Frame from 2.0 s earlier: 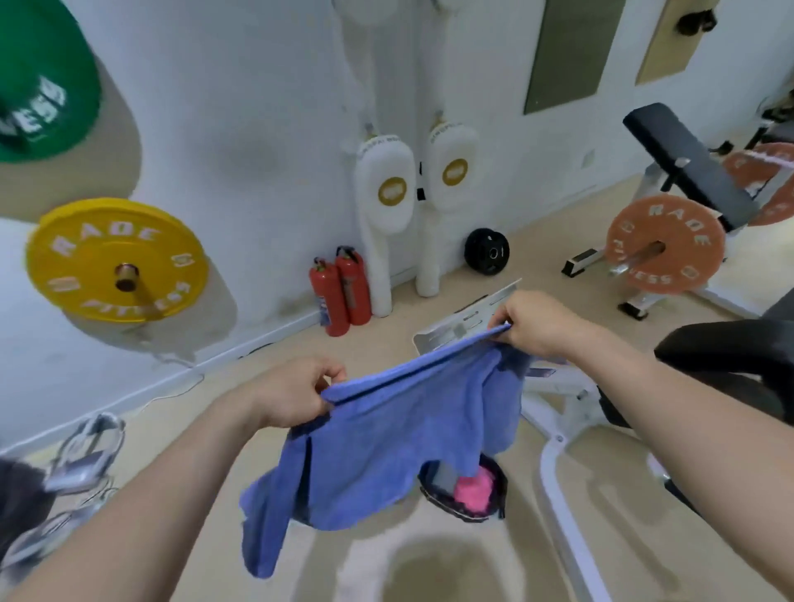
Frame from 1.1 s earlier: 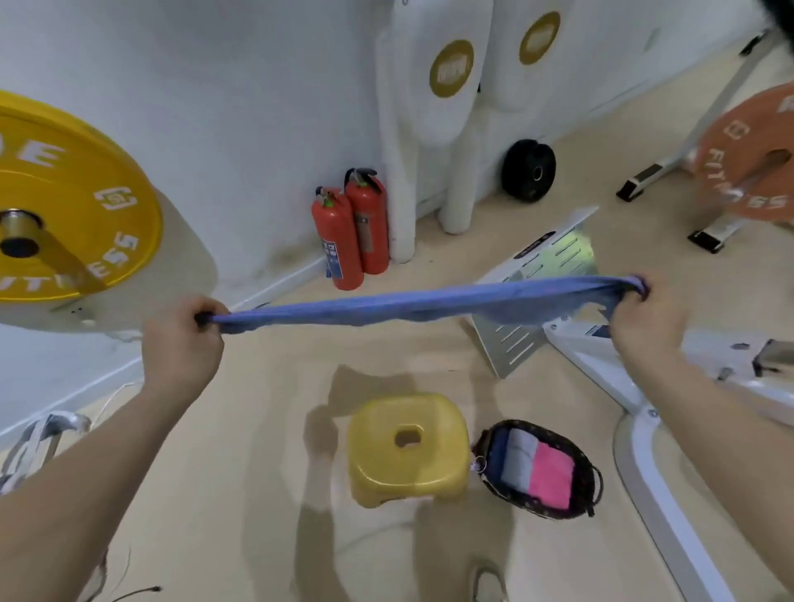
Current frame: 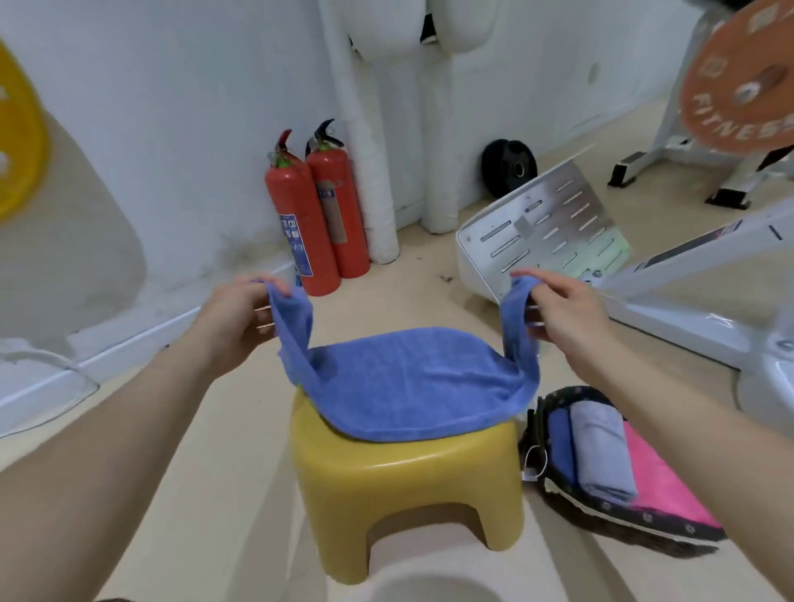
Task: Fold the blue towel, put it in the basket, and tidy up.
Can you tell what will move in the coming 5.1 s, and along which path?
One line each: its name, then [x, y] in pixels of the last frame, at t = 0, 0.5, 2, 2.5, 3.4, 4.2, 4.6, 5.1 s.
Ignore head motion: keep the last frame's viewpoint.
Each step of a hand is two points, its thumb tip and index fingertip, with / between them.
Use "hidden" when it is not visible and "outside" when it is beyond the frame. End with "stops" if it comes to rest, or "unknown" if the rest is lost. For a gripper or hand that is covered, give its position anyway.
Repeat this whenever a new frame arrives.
blue towel: [412, 385] [419, 390] [376, 297] [366, 257] [419, 348] [405, 425] [413, 416] [400, 412]
left hand: [284, 303]/[296, 294] [421, 300]/[422, 298] [267, 181]/[269, 180] [170, 103]/[174, 112] [292, 378]/[296, 373] [290, 519]/[304, 530] [301, 372]/[311, 388] [287, 356]/[286, 327]
right hand: [525, 286]/[501, 275] [427, 298]/[405, 288] [507, 336]/[480, 327] [568, 165]/[549, 130] [560, 347]/[547, 344] [515, 409]/[517, 409] [487, 388]/[490, 399] [508, 400]/[520, 414]

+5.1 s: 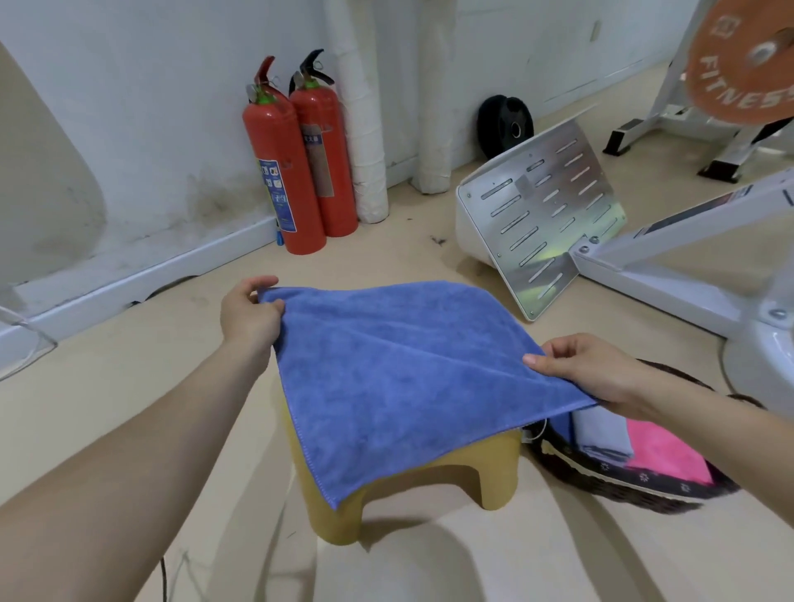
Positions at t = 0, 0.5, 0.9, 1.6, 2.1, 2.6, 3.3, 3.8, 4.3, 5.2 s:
blue towel: [403, 372] [405, 357] [413, 354] [453, 409] [459, 399] [397, 324] [399, 335] [395, 340] [394, 343] [401, 361]
left hand: [276, 311]/[274, 279] [473, 454]/[491, 394] [420, 457]/[453, 421] [479, 314]/[506, 316] [458, 303]/[459, 292] [272, 223]/[286, 222] [248, 365]/[275, 361] [246, 396]/[266, 391] [273, 338]/[279, 329] [291, 322]/[295, 330]
right hand: [521, 362]/[532, 376] [540, 395]/[527, 386] [558, 401]/[553, 391] [595, 445]/[550, 425] [615, 331]/[606, 332] [493, 209]/[473, 208] [519, 354]/[515, 351] [518, 367]/[508, 362] [508, 320]/[516, 327] [494, 309]/[488, 309]

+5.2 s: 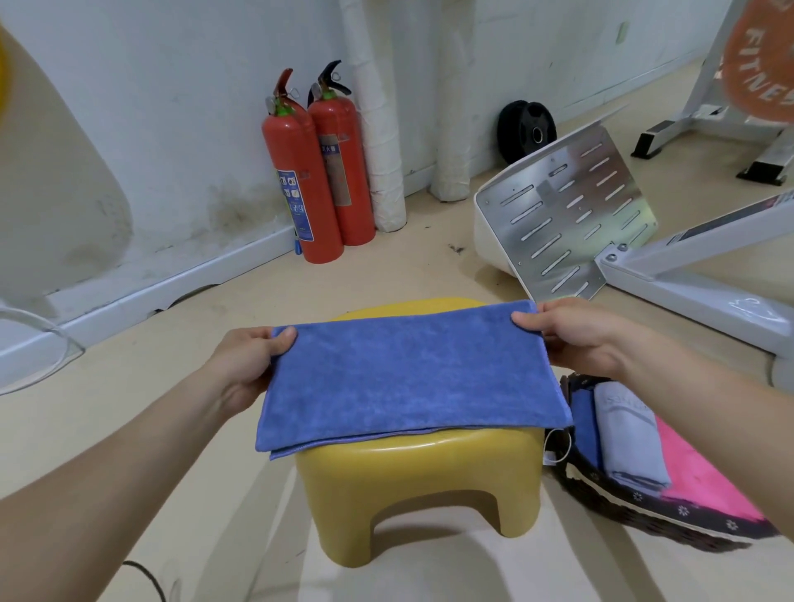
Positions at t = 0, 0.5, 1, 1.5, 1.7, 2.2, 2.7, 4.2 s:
blue towel: [412, 376] [415, 373] [418, 377] [432, 387] [439, 380] [438, 368] [430, 440] [431, 384]
left hand: [299, 333]/[303, 341] [318, 348]/[307, 330] [307, 362]/[320, 360] [314, 412]/[340, 405] [365, 448]/[362, 451] [445, 466]/[417, 463] [372, 484]/[373, 488] [400, 330]/[381, 333]
right hand: [511, 321]/[505, 321] [516, 302]/[532, 314] [522, 322]/[537, 337] [526, 329]/[539, 330] [472, 277]/[476, 237] [455, 489]/[421, 427] [444, 469]/[450, 475] [451, 332]/[466, 314]

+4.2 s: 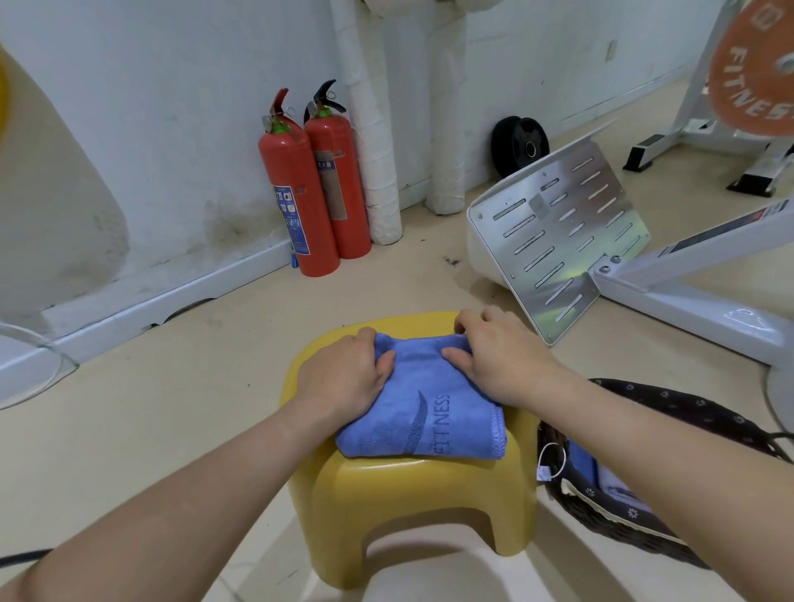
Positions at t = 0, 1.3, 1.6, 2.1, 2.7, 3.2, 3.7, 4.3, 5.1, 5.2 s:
blue towel: [422, 400] [404, 388] [401, 385] [404, 387] [402, 403] [395, 383] [399, 391] [498, 356] [789, 433] [785, 444]
left hand: [390, 345]/[372, 348] [368, 432]/[356, 425] [403, 420]/[409, 364] [370, 439]/[389, 396] [368, 431]/[360, 427] [356, 349]/[353, 366] [367, 364]/[356, 369] [422, 360]/[452, 330] [773, 417]/[737, 399] [772, 453]/[749, 417]
right hand: [441, 346]/[457, 328] [441, 427]/[436, 399] [421, 441]/[412, 369] [440, 472]/[425, 407] [450, 439]/[435, 427] [433, 353]/[438, 355] [434, 371]/[445, 375] [540, 364]/[531, 341] [771, 439]/[779, 407] [759, 449]/[777, 422]

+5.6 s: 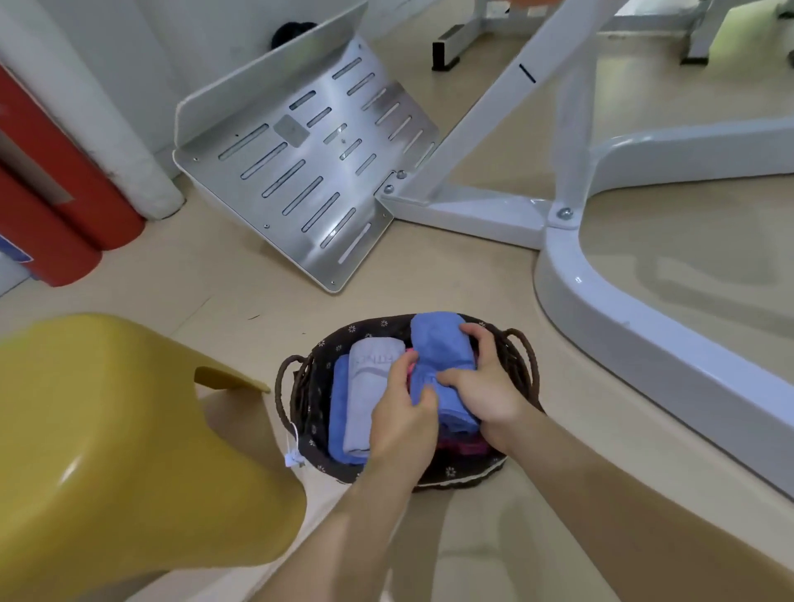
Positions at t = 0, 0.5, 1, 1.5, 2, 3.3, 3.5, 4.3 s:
blue towel: [444, 366] [433, 349] [440, 367] [446, 391] [477, 340] outside outside outside
dark wicker basket with towels: [407, 400] [407, 400] [407, 400] [408, 403] [430, 366] outside stops
left hand: [424, 386]/[423, 351] [441, 418]/[441, 362] [430, 402]/[439, 353] [314, 419]/[314, 371] [281, 381]/[307, 354] outside outside outside
right hand: [442, 377]/[456, 325] [454, 383]/[453, 368] [444, 397]/[455, 375] [479, 383]/[509, 322] [574, 314]/[553, 248] outside outside outside

